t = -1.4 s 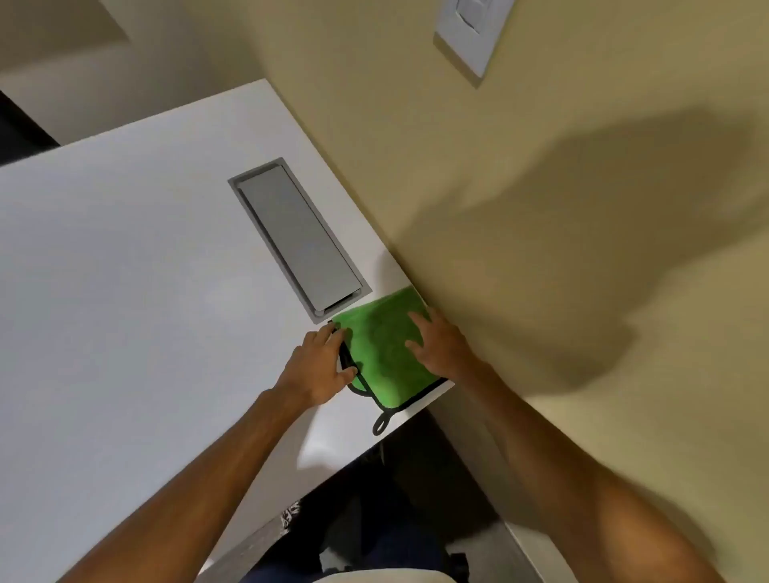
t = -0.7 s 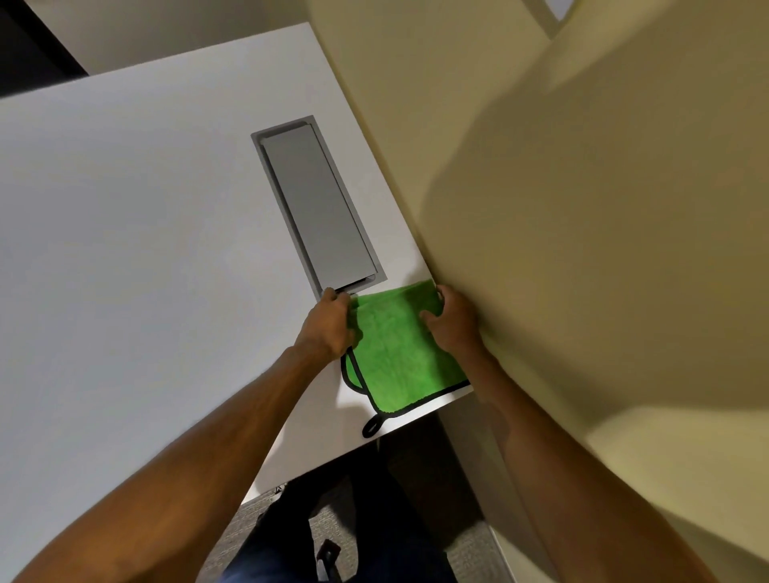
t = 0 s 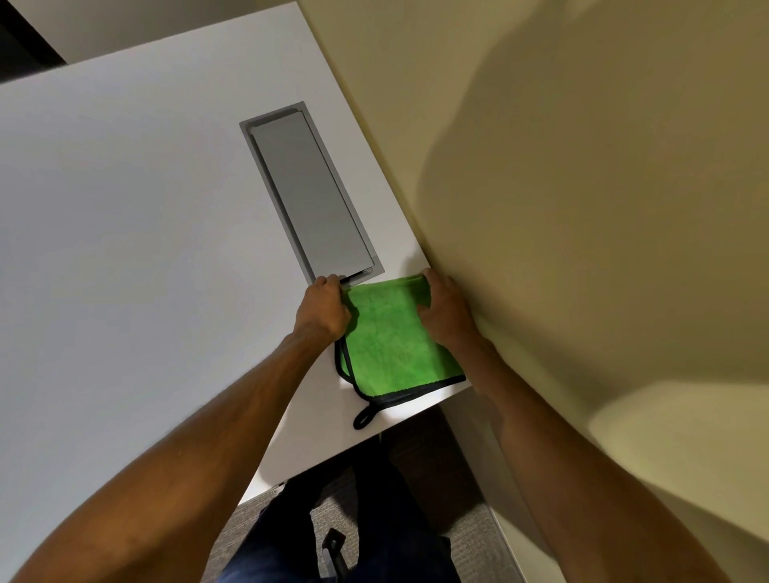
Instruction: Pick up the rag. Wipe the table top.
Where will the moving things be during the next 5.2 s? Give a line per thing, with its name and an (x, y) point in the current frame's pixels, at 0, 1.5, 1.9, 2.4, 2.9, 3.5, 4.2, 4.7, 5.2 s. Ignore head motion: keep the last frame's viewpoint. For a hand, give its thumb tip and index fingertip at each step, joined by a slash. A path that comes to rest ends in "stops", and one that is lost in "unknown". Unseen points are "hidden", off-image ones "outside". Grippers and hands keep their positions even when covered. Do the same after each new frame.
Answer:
green rag with black trim: (394, 339) (28, 455) outside outside outside outside outside outside outside
left hand: (338, 307)/(337, 290) outside outside outside outside outside outside outside outside
right hand: (427, 308)/(424, 274) (92, 384)/(80, 355) outside outside outside outside outside outside outside

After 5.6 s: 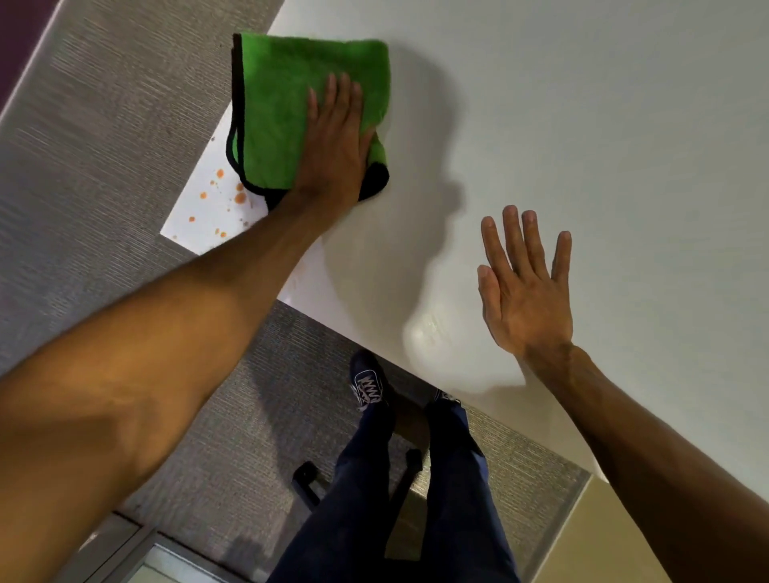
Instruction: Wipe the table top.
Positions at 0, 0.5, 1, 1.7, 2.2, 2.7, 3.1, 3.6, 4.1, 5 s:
green rag with black trim: (310, 117) (341, 202) (336, 44) (305, 54) (285, 114) (289, 215) (292, 206) (267, 140) (278, 220) (258, 147)
left hand: (368, 125)/(349, 88) (397, 221)/(386, 179) (393, 59)/(381, 18) (342, 49)/(303, 22) (317, 142)/(288, 107) (304, 261)/(283, 222) (345, 248)/(337, 188) (322, 140)/(295, 96) (323, 252)/(304, 211) (311, 146)/(274, 109)
right hand: (487, 268)/(499, 219) (479, 225)/(489, 177) (474, 227)/(487, 178) (476, 228)/(488, 178) (478, 226)/(487, 179) (477, 225)/(488, 179) (477, 223)/(487, 177) (478, 227)/(487, 179) (480, 230)/(489, 179) (472, 165)/(480, 118)

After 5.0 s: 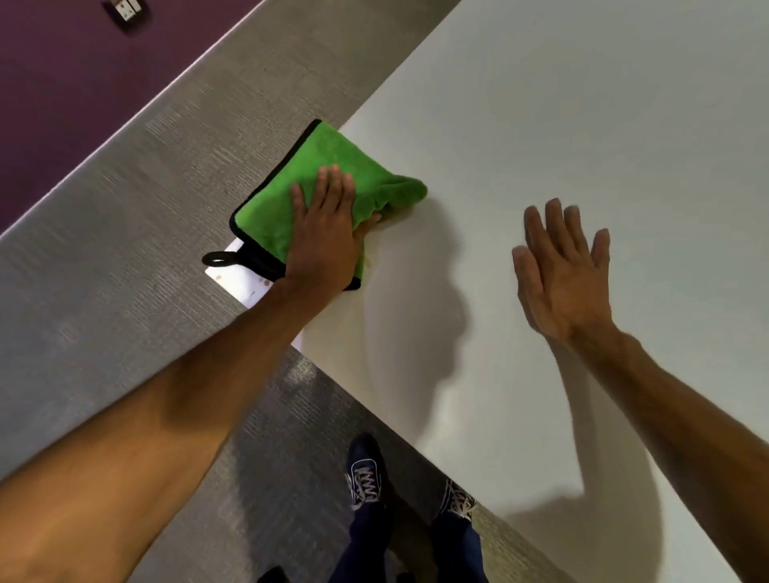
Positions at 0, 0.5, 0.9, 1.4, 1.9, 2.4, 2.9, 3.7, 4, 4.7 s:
green rag with black trim: (321, 207) (346, 217) (344, 181) (360, 217) (347, 167) (323, 241) (319, 197) (316, 200) (324, 265) (383, 149)
left hand: (372, 213)/(343, 177) (401, 232)/(371, 186) (406, 189)/(370, 147) (395, 248)/(401, 209) (384, 180)/(369, 143) (350, 285)/(347, 232) (349, 227)/(336, 180) (351, 222)/(334, 183) (362, 306)/(350, 256) (425, 177)/(422, 127)
right hand: (529, 252)/(539, 211) (523, 236)/(539, 192) stops

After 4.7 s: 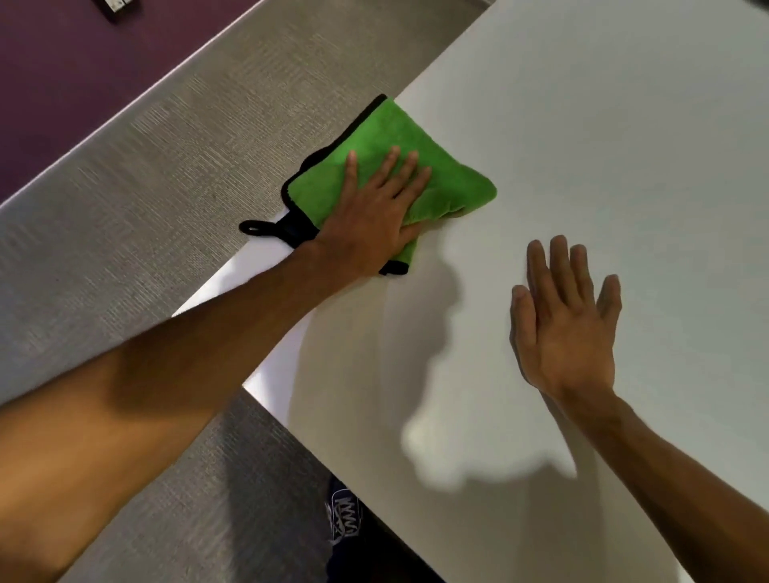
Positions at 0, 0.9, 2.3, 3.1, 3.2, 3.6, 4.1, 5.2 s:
green rag with black trim: (380, 187) (333, 172) (312, 324) (316, 287) (317, 297) (350, 290) (304, 217) (309, 206)
left hand: (425, 222)/(424, 165) (360, 144)/(332, 144) (355, 372)/(352, 306) (367, 319)/(348, 260) (369, 335)/(348, 273) (413, 283)/(361, 246) (343, 208)/(308, 166) (367, 193)/(327, 154)

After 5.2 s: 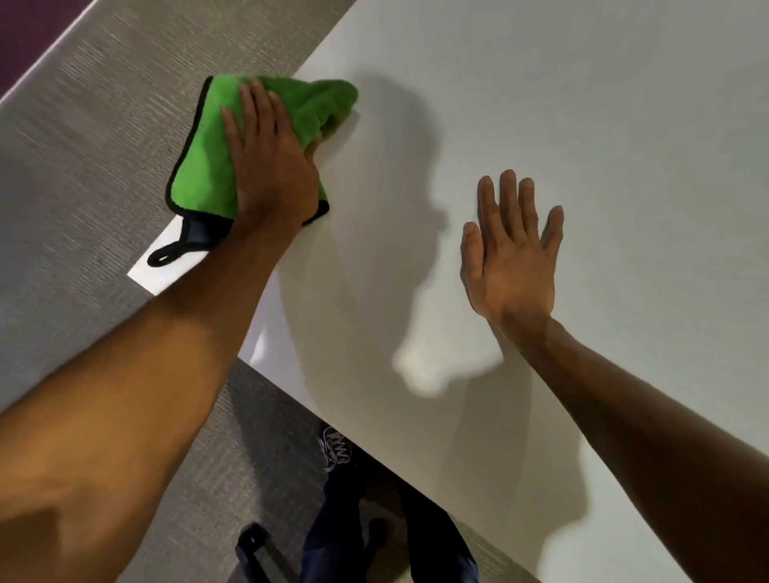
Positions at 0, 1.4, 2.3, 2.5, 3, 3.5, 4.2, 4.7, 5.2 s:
green rag with black trim: (254, 153) (258, 156) (234, 183) (235, 185) (222, 241) (229, 216) (183, 244) (197, 271) (262, 279)
left hand: (313, 136)/(266, 94) (291, 149)/(267, 96) (293, 196)/(261, 143) (299, 206)/(272, 151) (343, 382)/(315, 334) (333, 387)/(313, 327) (299, 386)/(289, 345) (309, 391)/(283, 346) (314, 391)/(288, 348)
right hand: (478, 226)/(495, 179) (434, 240)/(448, 192) (432, 236)/(448, 189) (432, 237)/(448, 190) (261, 275)/(258, 206) (237, 263)/(221, 216) (164, 280)/(124, 256) (182, 314)/(158, 282) (241, 318)/(226, 277)

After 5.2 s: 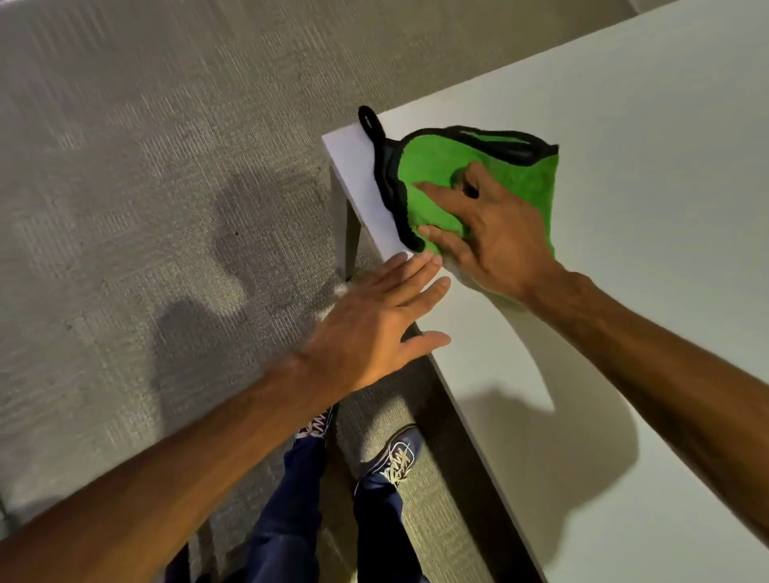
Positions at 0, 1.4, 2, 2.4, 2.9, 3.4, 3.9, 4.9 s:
green rag with black trim: (471, 196) (552, 117) (519, 103) (403, 138) (549, 130) (565, 110) (613, 121) (595, 103)
left hand: (443, 327)/(436, 276) (460, 302)/(433, 203) (453, 304)/(426, 212) (444, 311)/(414, 241) (453, 306)/(426, 208) (455, 315)/(431, 209) stops
right hand: (423, 223)/(420, 182) (504, 84)/(516, 71) (491, 78)/(500, 74) (373, 164)/(358, 128) (507, 121)/(515, 91) (526, 98)/(534, 75) (586, 110)/(591, 90) (553, 75)/(557, 77)

